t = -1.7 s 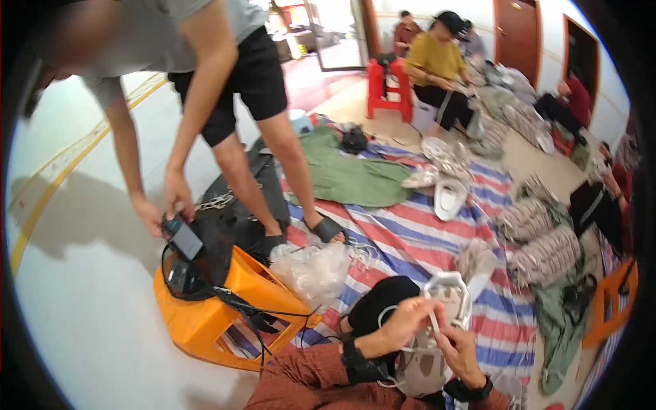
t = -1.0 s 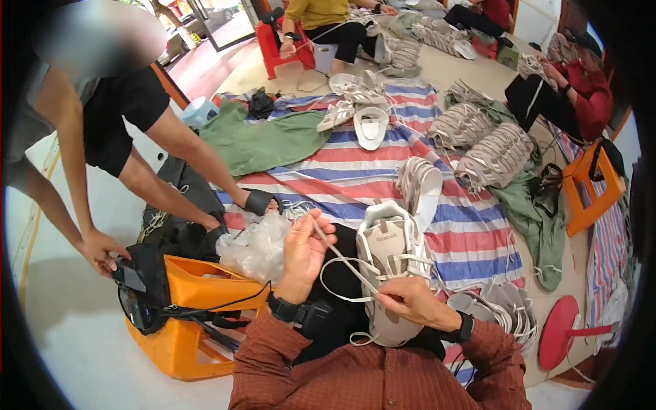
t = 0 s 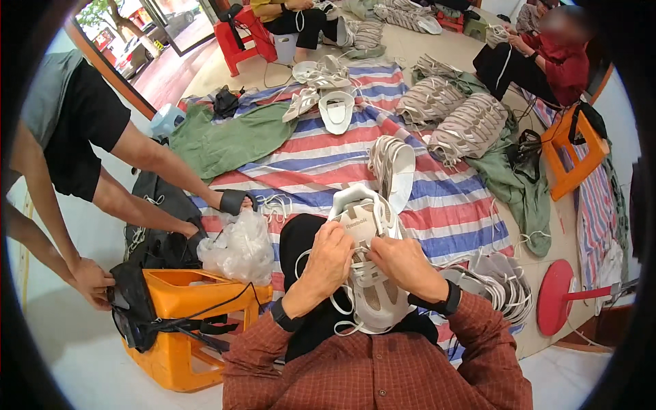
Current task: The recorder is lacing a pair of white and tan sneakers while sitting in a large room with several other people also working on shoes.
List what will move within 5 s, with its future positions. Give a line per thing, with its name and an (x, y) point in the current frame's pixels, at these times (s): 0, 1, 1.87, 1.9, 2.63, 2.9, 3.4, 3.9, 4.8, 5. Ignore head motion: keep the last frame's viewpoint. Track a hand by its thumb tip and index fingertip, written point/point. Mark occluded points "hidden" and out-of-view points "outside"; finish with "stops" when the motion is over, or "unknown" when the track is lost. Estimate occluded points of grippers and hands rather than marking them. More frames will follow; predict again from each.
white shoelace: (360, 262) (363, 264) (365, 260) (365, 260) (369, 258) (366, 263) (366, 262) (378, 242) (361, 249) (363, 250)
left hand: (352, 252)/(352, 244) (355, 252)/(355, 247) (356, 248)/(361, 243) (356, 248)/(361, 243) (351, 254)/(351, 248) (349, 252)/(349, 248) (355, 245)/(348, 250) (355, 264)/(356, 257) (333, 247)/(332, 239) (344, 255)/(343, 246)
right hand: (371, 255)/(381, 249) (374, 262)/(380, 256) (380, 247)/(382, 244) (379, 249)/(380, 245) (393, 229)/(390, 217) (380, 243)/(377, 235) (389, 234)/(386, 224) (418, 204)/(419, 194) (388, 232)/(388, 227) (389, 236)/(388, 230)

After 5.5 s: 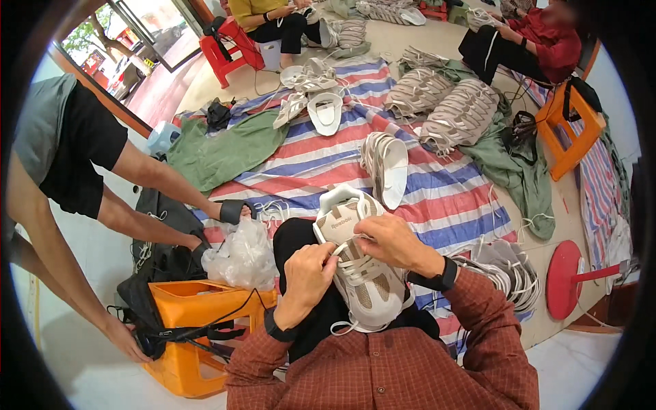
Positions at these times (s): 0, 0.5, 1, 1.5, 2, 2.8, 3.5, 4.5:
white shoelace: (350, 250) (350, 254) (354, 258) (354, 258) (350, 255) (336, 248) (332, 250) (349, 250)
left hand: (335, 258)/(333, 247) (335, 265)/(334, 251) (345, 263)/(339, 253) (343, 263)/(341, 253) (340, 252)/(337, 252) (268, 251)/(261, 238) (220, 268)/(215, 272) (328, 250)/(319, 254)
right hand: (361, 241)/(361, 233) (361, 243)/(363, 236) (362, 243)/(363, 237) (363, 243)/(363, 236) (361, 244)/(359, 238) (385, 212)/(379, 200) (365, 236)/(367, 227) (370, 237)/(375, 233)

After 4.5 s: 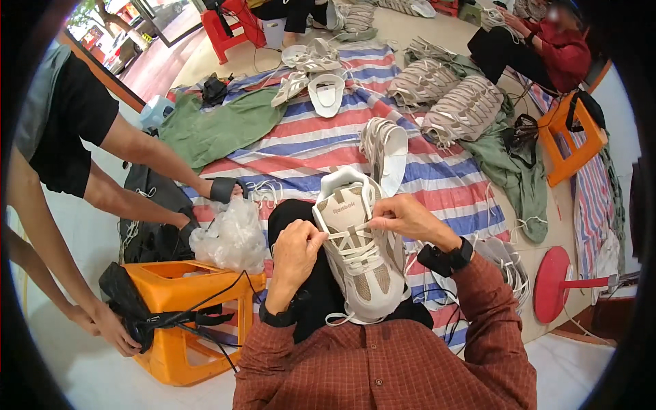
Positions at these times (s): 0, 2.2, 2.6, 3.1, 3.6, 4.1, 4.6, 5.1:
white shoelace: (350, 238) (381, 235) (375, 244) (355, 252) (350, 262) (345, 264) (347, 293) (402, 247)
left hand: (327, 236)/(317, 240) (348, 249)/(346, 246) (344, 255)/(346, 257) (337, 291)/(340, 290) (347, 248)/(339, 242) (327, 362)/(326, 356) (364, 243)/(368, 230) (386, 248)/(386, 244)
right hand: (372, 225)/(377, 221) (571, 225)/(568, 233) (478, 235)/(483, 233) (346, 269)/(359, 262) (340, 326)/(343, 319) (340, 309)/(344, 300) (386, 401)/(378, 388) (533, 297)/(528, 269)

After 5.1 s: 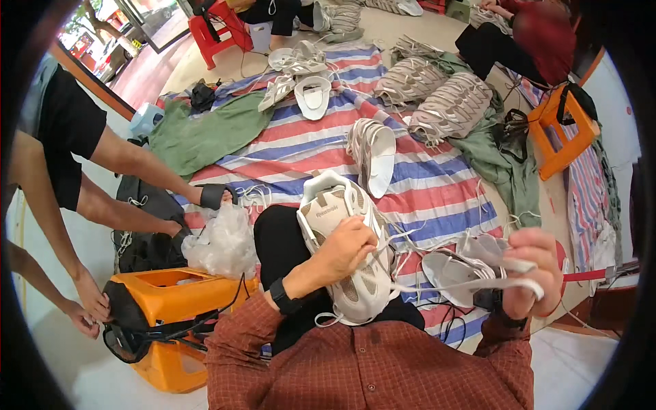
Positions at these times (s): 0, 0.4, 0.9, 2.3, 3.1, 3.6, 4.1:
white shoelace: (383, 251) (350, 238) (334, 242) (342, 246) (351, 244) (353, 246) (347, 245)
left hand: (371, 251)/(371, 247) (176, 222)/(185, 227) (246, 233)/(235, 225) (303, 256)/(296, 263) (246, 251)/(249, 250) (194, 242)/(193, 238) (163, 249)/(165, 243)
right hand: (520, 302)/(515, 271) (496, 164)/(490, 166) (374, 238)/(371, 229) (379, 231)/(378, 230) (519, 214)/(517, 213) (560, 233)/(561, 230) (497, 218)/(491, 208)

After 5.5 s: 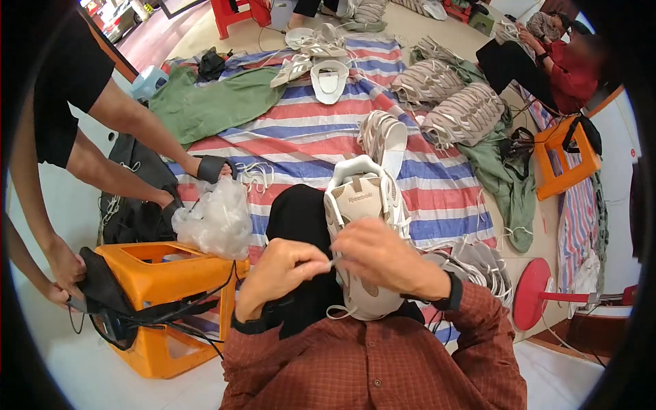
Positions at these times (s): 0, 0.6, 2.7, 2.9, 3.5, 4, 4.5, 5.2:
white shoelace: (336, 260) (338, 270) (334, 242) (339, 230) (339, 236) (384, 217) (363, 238) (375, 229)
left hand: (323, 263)/(322, 260) (250, 243)/(253, 240) (337, 241)/(333, 226) (339, 239)/(340, 216) (335, 244)/(334, 228) (328, 246)/(338, 233) (329, 282)/(330, 268) (347, 253)/(339, 254)
right hand: (345, 263)/(346, 250) (400, 299)/(393, 294) (362, 246)/(349, 234) (354, 234)/(354, 230) (348, 241)/(351, 237) (514, 151)/(515, 151) (393, 225)/(393, 216) (428, 197)/(431, 189)

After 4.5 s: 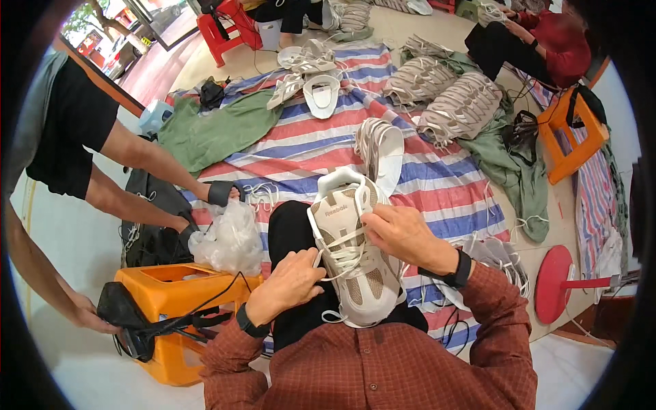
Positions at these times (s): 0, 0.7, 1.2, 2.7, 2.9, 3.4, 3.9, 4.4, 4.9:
white shoelace: (348, 246) (357, 236) (349, 243) (353, 237) (335, 226) (339, 240) (348, 239) (345, 235) (332, 234)
left hand: (321, 291)/(321, 277) (333, 261)/(328, 263) (330, 260)/(329, 246) (331, 224)/(327, 223) (219, 200)/(215, 205) (237, 221)/(233, 203) (310, 232)/(302, 228) (307, 232)/(300, 228) (195, 236)/(190, 239)
right hand: (376, 231)/(373, 222) (409, 199)/(409, 191) (376, 224)/(373, 215) (380, 241)/(378, 220) (375, 241)/(375, 220) (375, 234)/(372, 215) (385, 252)/(387, 245) (396, 243)/(389, 228) (375, 243)/(367, 225)

